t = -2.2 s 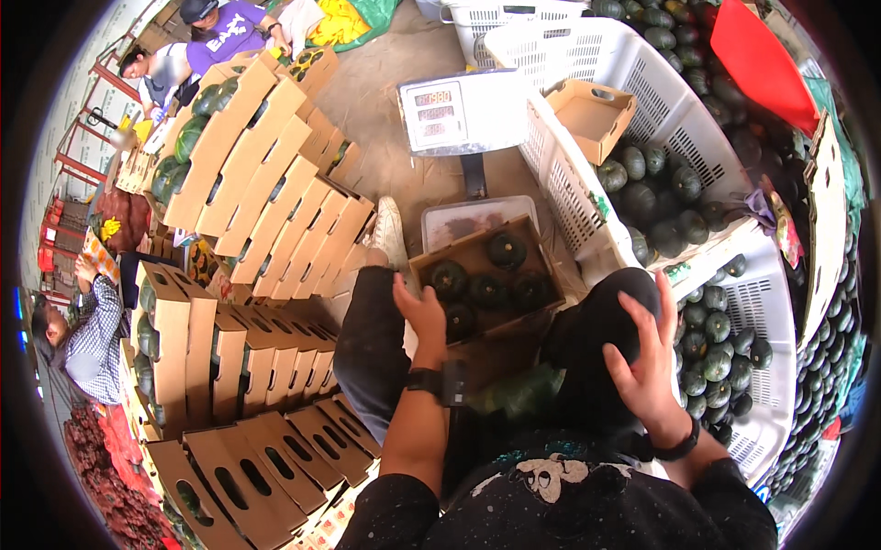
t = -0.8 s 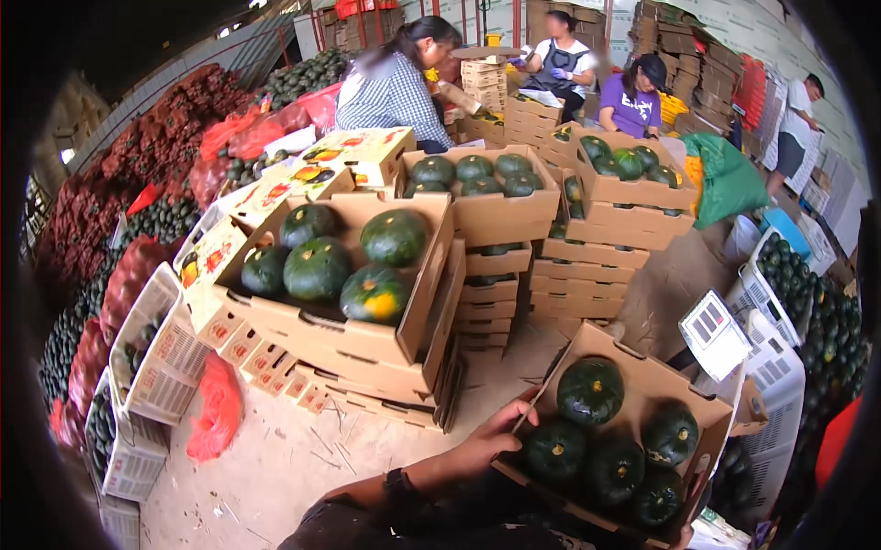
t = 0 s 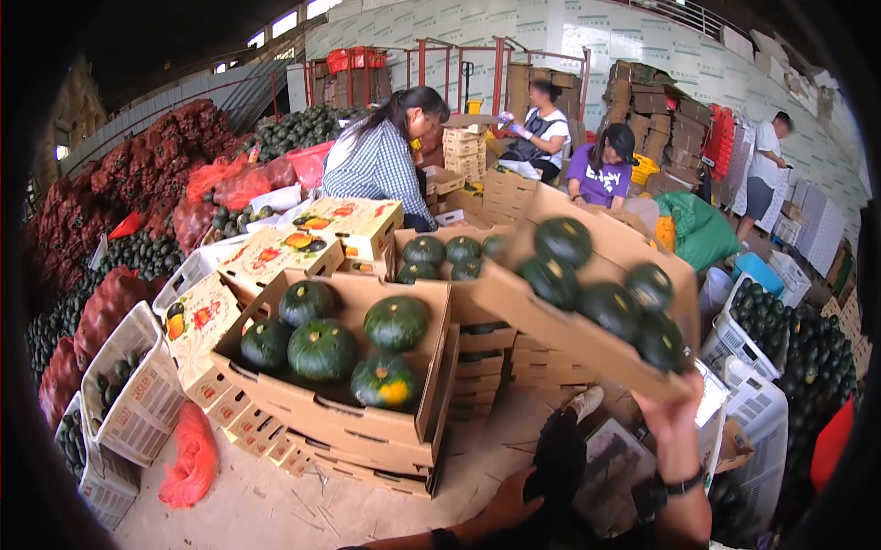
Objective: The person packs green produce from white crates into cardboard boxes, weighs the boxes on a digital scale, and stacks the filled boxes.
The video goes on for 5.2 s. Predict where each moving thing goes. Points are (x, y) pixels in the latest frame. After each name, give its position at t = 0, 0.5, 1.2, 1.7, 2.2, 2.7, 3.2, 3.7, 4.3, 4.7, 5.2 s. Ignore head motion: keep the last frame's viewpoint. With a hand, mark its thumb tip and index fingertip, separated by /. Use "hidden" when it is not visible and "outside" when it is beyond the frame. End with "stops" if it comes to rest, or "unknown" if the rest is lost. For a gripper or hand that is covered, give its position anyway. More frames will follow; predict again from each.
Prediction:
cardboard box of green squash: (592, 291) (468, 247) hidden hidden hidden hidden hidden hidden hidden (551, 253) (551, 253)
open cardboard tray box: (732, 446) (732, 446) (732, 446) (732, 446) (777, 433) (669, 383) (589, 464) (598, 462) stops
dark green squash: hidden hidden hidden hidden hidden hidden (733, 511) (647, 454) stops
dark green squash: hidden hidden hidden hidden hidden hidden hidden (725, 493) (734, 458) (657, 455) (597, 443)
left hand: (543, 495)/(535, 465) (531, 500)/(528, 469) (510, 467)/(506, 443) (572, 475)/(566, 444) (610, 464)/(608, 433) (664, 434)/(664, 418) (576, 492)/(578, 486) (650, 448)/(651, 441) (705, 465)/(701, 437) (652, 431)/(670, 444) (602, 456)/(605, 432)
right hand: (690, 369)/(662, 348) (537, 267)/(543, 258) outside (726, 492)/(735, 484) (758, 451)/(746, 452) (717, 511)/(717, 502) (729, 507)/(738, 501) (709, 498)/(721, 482) (735, 480)/(746, 452) (688, 506)/(699, 484) (756, 473)/(739, 463)

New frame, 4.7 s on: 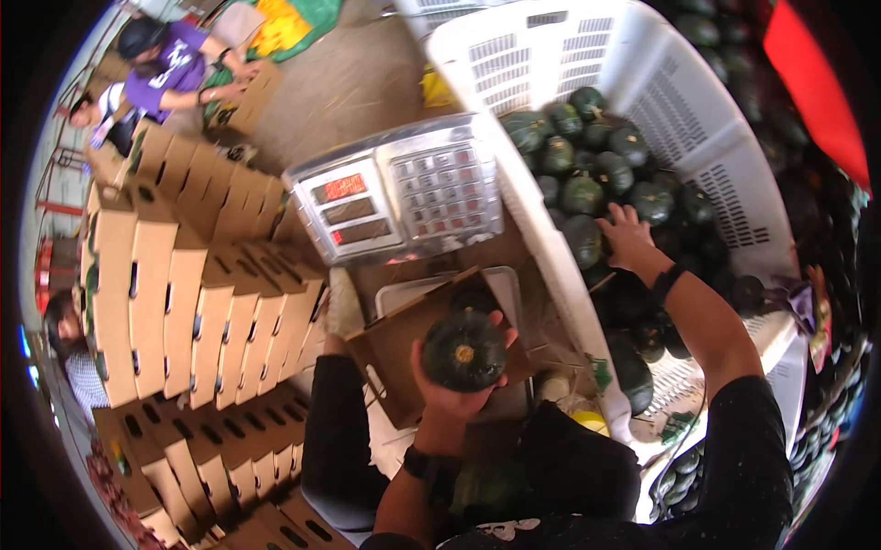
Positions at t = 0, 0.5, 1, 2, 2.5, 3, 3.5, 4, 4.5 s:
dark green squash: (464, 352) (404, 346) (403, 343) stops
dark green squash: hidden (659, 245) (424, 356) (444, 357) stops
dark green squash: hidden hidden hidden (679, 264) (427, 372) (411, 395) stops
dark green squash: hidden hidden hidden hidden (720, 320) (698, 343) (496, 360) (484, 360) (469, 392)
left hand: (410, 339)/(469, 308) (426, 348)/(392, 329) (443, 377)/(399, 335) (478, 369)/(435, 331) (414, 383)/(394, 356) (491, 402)/(463, 354) (520, 382)/(486, 329) (501, 365)/(476, 329) (347, 365)/(354, 359)
right hand: (620, 263)/(605, 217) (706, 199)/(652, 195) (638, 266)/(631, 234) (700, 237)/(662, 249) (699, 319)/(700, 275) (728, 362)/(698, 310) (682, 375)/(689, 337) (665, 365)/(668, 348) (529, 412)/(517, 348)

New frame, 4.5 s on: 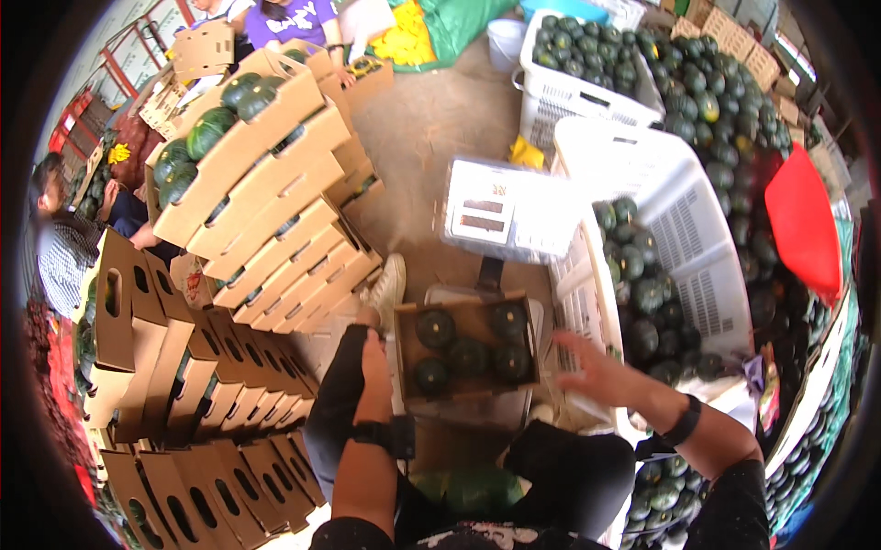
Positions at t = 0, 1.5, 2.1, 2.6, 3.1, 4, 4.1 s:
open cardboard tray box: (465, 348) outside (341, 409) (336, 392) stops
dark green squash: (508, 320) (574, 449) (346, 356) hidden hidden (297, 409) (297, 409)
dark green squash: (435, 329) (425, 486) (352, 410) hidden hidden (317, 462) (317, 462)
dark green squash: (468, 356) (504, 523) (367, 381) hidden hidden (328, 435) (328, 435)
dark green squash: (431, 375) (445, 545) (385, 409) hidden hidden (348, 497) (348, 497)
dark green squash: (512, 363) (605, 502) (383, 349) hidden hidden (332, 400) (332, 400)
foldable cardboard box blank: (812, 392) (812, 392) (812, 392) (812, 392) (813, 399) (825, 326) (769, 345)
left hand: (374, 335)/(375, 336) (401, 532)/(425, 492) (362, 439)/(368, 432) (350, 408)/(359, 400) (336, 456)/(348, 442) (639, 472)/(645, 438) (615, 461)/(615, 433)
right hand: (557, 384)/(557, 336) (651, 539)/(637, 471) (630, 434)/(629, 392) (577, 472)/(605, 433) (767, 427)/(781, 425) (684, 516)/(713, 475) (669, 533)/(703, 479)

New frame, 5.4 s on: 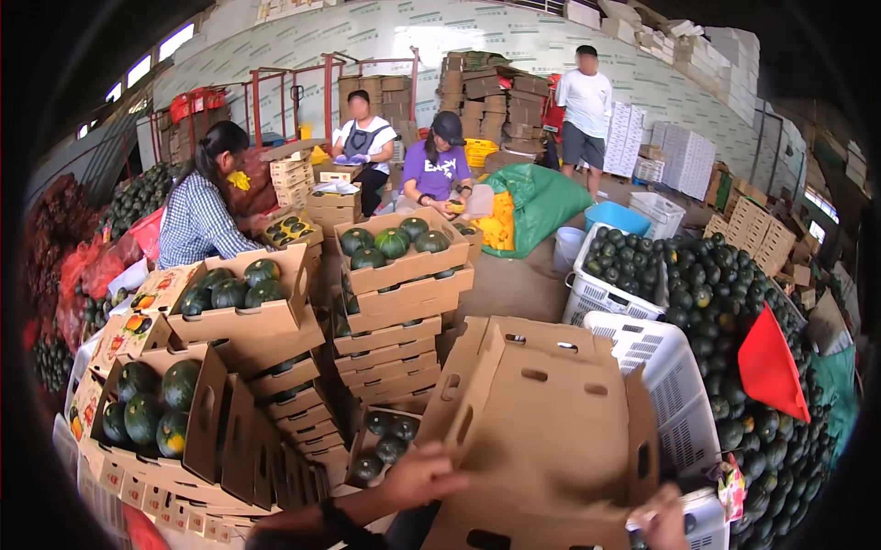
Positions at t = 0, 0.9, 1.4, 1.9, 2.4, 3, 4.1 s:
foldable cardboard box blank: (544, 433) (550, 425) (546, 492) (537, 529) (548, 492) (663, 401) (663, 401)
flat cardboard box blank: (461, 371) (461, 371) (461, 371) (461, 371) (461, 371) (547, 417) (591, 399)
left hand: (453, 492)/(454, 467) (505, 508)/(511, 488) (444, 465)/(471, 464) (458, 491)/(455, 469) (464, 452)/(465, 399) (412, 399)/(410, 382) (415, 460)/(427, 435)
right hand: (637, 517)/(642, 501) (563, 524)/(566, 514) (627, 487)/(634, 451) (571, 512)/(584, 487) (623, 484)/(625, 479) (592, 440)/(611, 429) (632, 477)/(639, 460)

